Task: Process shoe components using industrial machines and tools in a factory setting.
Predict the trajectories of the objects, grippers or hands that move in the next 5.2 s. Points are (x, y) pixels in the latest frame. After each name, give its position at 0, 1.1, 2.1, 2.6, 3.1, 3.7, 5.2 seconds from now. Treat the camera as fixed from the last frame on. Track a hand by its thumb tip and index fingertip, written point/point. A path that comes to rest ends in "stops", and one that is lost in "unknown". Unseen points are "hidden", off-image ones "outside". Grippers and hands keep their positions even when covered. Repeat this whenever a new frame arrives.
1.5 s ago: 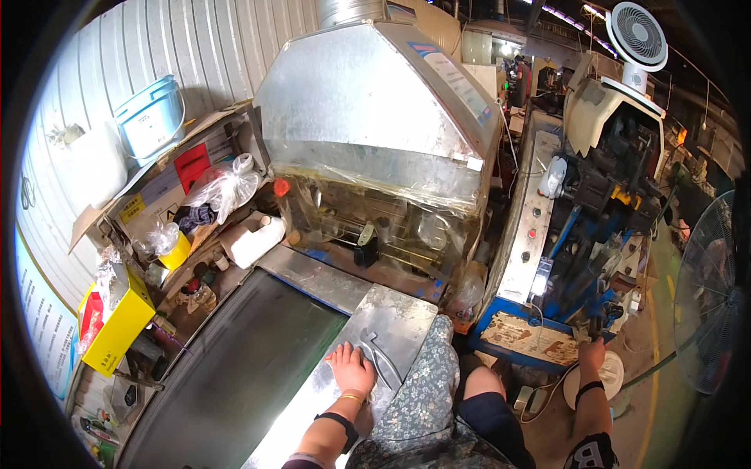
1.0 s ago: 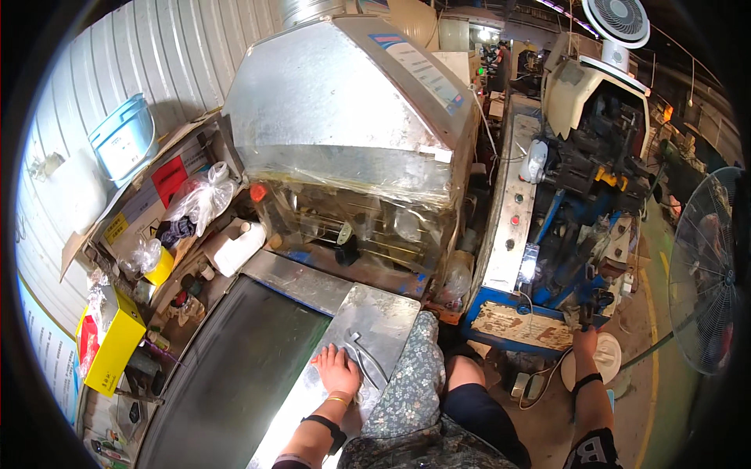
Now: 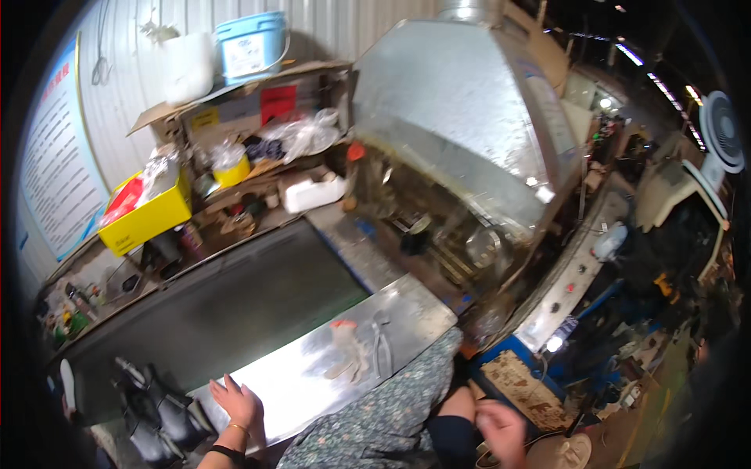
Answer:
black leather shoe on last, white insole: (146, 431) (146, 431) (146, 431) (146, 431) (146, 431) (170, 443) (469, 443)
black leather shoe on last, white insole: (182, 419) (182, 419) (182, 419) (195, 416) (222, 354) (245, 316) (245, 316)
left hand: (244, 389)/(225, 375) (268, 369)/(252, 356) (265, 377)/(258, 361) (180, 387)/(154, 378) (243, 363)/(249, 344) (165, 410)/(147, 400) (371, 447)/(383, 398)
right hand: (500, 424)/(499, 416) (426, 375)/(418, 375) (418, 359)/(411, 360) (396, 395)/(390, 395) outside outside (459, 415)/(478, 391)

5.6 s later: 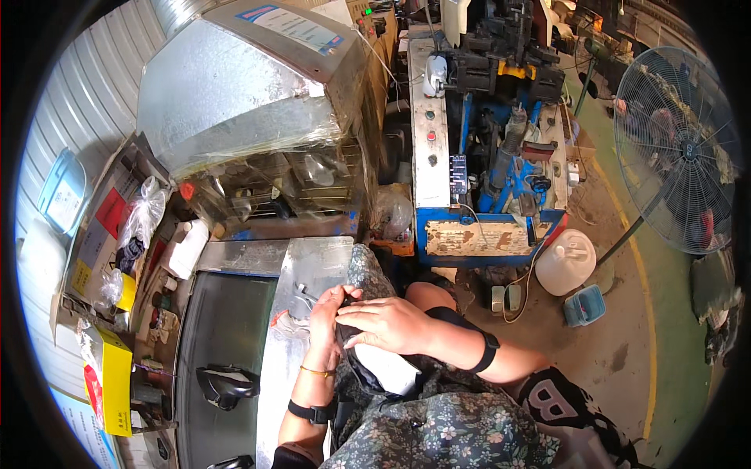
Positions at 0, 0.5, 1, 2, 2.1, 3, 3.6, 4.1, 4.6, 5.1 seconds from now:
black leather shoe on last, white insole: (378, 352) (362, 337) (372, 340) (373, 341) (374, 341) (353, 343) (364, 345) (360, 349) (375, 355) (375, 351)
left hand: (336, 288)/(350, 290) (351, 328)/(332, 298) (365, 322)/(350, 294) (367, 328)/(352, 299) (367, 328)/(353, 299) (338, 315)/(329, 320) (340, 323)/(343, 323) (330, 342)/(338, 329) (364, 305)/(361, 288) (380, 317)/(365, 287)
right hand: (357, 345)/(344, 320) (367, 313)/(360, 302) (405, 329)/(398, 320) (396, 318)/(387, 328) (395, 322)/(388, 327) (362, 338)/(376, 308) (374, 345)/(385, 308) (373, 351)/(376, 313) (372, 291)/(361, 287) (379, 306)/(368, 285)

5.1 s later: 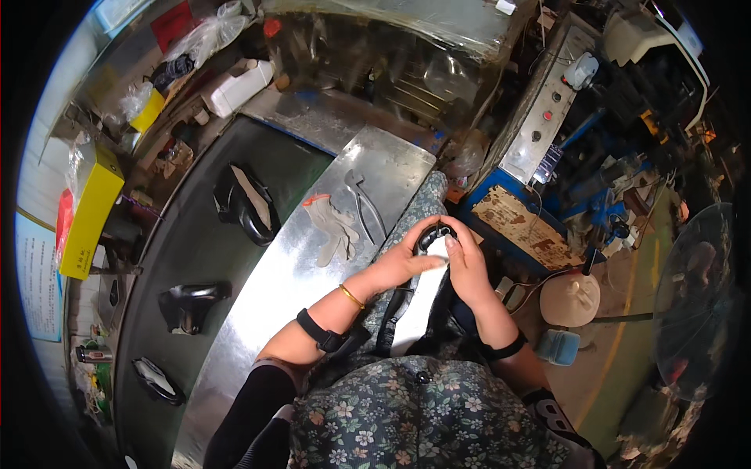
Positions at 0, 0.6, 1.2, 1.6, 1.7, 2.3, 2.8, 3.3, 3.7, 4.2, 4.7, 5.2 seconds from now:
black leather shoe on last, white insole: (419, 291) (457, 295) (407, 103) stops
black leather shoe on last, white insole: (246, 203) (246, 203) (258, 194) (448, 258) (449, 290) (439, 294) (427, 289) (433, 292) (409, 279) (413, 285) (425, 293) (425, 295)
left hand: (443, 259)/(439, 218) (350, 250)/(335, 225) (266, 229)/(261, 223) (368, 279)/(362, 238) (381, 228)/(386, 214) (422, 258)/(416, 216) (424, 247)/(417, 218) (433, 246)/(424, 218) (399, 223)/(385, 232) (379, 241)/(393, 232) (432, 232)/(441, 222) (442, 258)/(440, 220)
right hand: (445, 246)/(443, 218) (523, 298)/(500, 284) (388, 233)/(382, 218) (435, 215)/(447, 185) (416, 264)/(426, 224) (443, 276)/(445, 271) (429, 274)/(428, 272) (446, 288)/(445, 268) (415, 271)/(436, 252) (421, 294)/(440, 261) (445, 225)/(431, 218) (447, 250)/(444, 222)

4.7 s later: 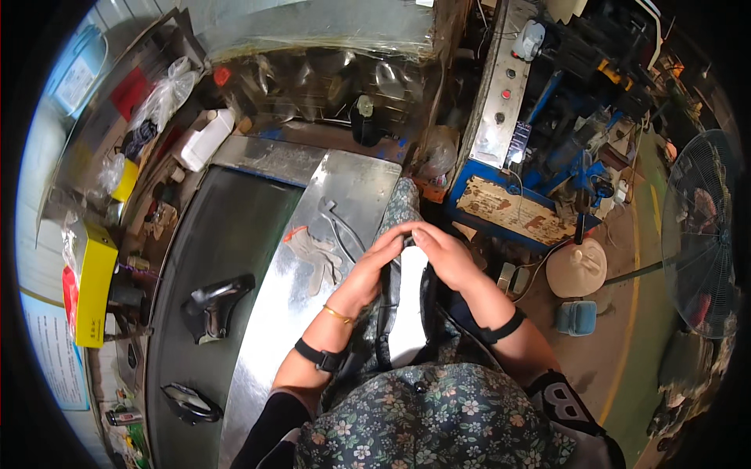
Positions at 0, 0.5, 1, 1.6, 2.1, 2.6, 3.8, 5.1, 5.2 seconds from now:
black leather shoe on last, white insole: (408, 303) (410, 303) (489, 327) (391, 129) (383, 131) stops
black leather shoe on last, white insole: (217, 307) (217, 307) (217, 307) (217, 307) (211, 271) (367, 271) (449, 301) (416, 299) (415, 298)
left hand: (406, 242)/(414, 229) (422, 265)/(414, 227) (450, 341)/(464, 312) (267, 346)/(259, 343) (235, 267)/(218, 295) (314, 334)/(296, 287) (381, 222)/(400, 232) (392, 273)/(377, 237) (392, 273)/(377, 237)
right hand: (416, 232)/(403, 228) (425, 256)/(417, 229) (517, 308)/(497, 301) (386, 148)/(406, 121) (444, 216)/(440, 209) (391, 210)/(388, 177) (391, 293)/(387, 258) (435, 292)/(418, 280) (435, 281)/(414, 275)

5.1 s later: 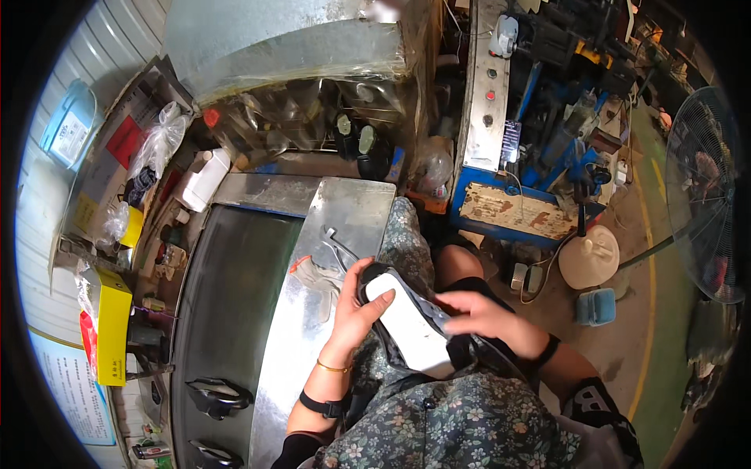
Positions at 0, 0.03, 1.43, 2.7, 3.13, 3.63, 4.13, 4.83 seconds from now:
black leather shoe on last, white insole: (405, 321) (404, 321) (394, 313) (393, 320) (322, 344) (279, 263) (311, 147) (324, 153)
black leather shoe on last, white insole: (218, 396) (218, 396) (218, 396) (218, 396) (218, 396) (218, 396) (217, 374) (216, 358)
left hand: (394, 294)/(375, 260) (394, 294)/(375, 260) (374, 314)/(364, 291) (397, 288)/(379, 244) (299, 286)/(323, 288) (240, 253)/(232, 238) (311, 163)/(289, 159) (218, 350)/(200, 358)
right hand: (440, 307)/(422, 297) (438, 295)/(418, 292) (401, 315)/(421, 275) (392, 269)/(382, 246) (345, 376)/(311, 349) (444, 287)/(441, 282) (443, 292)/(440, 287) (437, 284)/(434, 281)

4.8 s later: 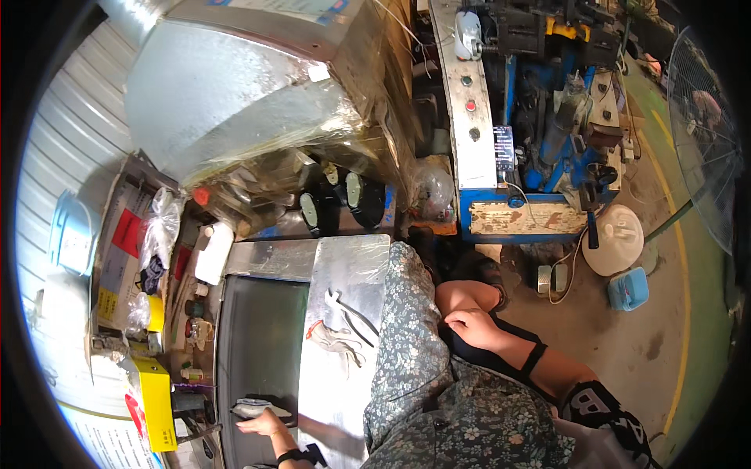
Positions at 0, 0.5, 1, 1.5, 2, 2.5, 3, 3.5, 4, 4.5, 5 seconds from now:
black leather shoe on last, white insole: (261, 412) (292, 383) (419, 376) (414, 368) (417, 386) (418, 380) (429, 371) (431, 365) (406, 371) (414, 375) (407, 377)
left hand: (259, 407)/(243, 416) (300, 421)/(302, 407) (422, 359)/(394, 312) (393, 326)/(396, 291) (392, 310)/(411, 309) (393, 337)/(380, 316) (408, 343)/(387, 316) (414, 329)/(393, 303) (382, 332)/(388, 328) (375, 335)/(384, 337) (382, 376)/(376, 351)
right hand: (451, 323)/(448, 320) (391, 342)/(382, 314) (405, 347)/(401, 323) (416, 341)/(408, 319) (424, 378)/(404, 356) (418, 361)/(408, 333) (458, 315)/(441, 333) (431, 340)/(433, 319) (416, 362)/(431, 323) (416, 368)/(430, 326) (419, 375)/(427, 333)

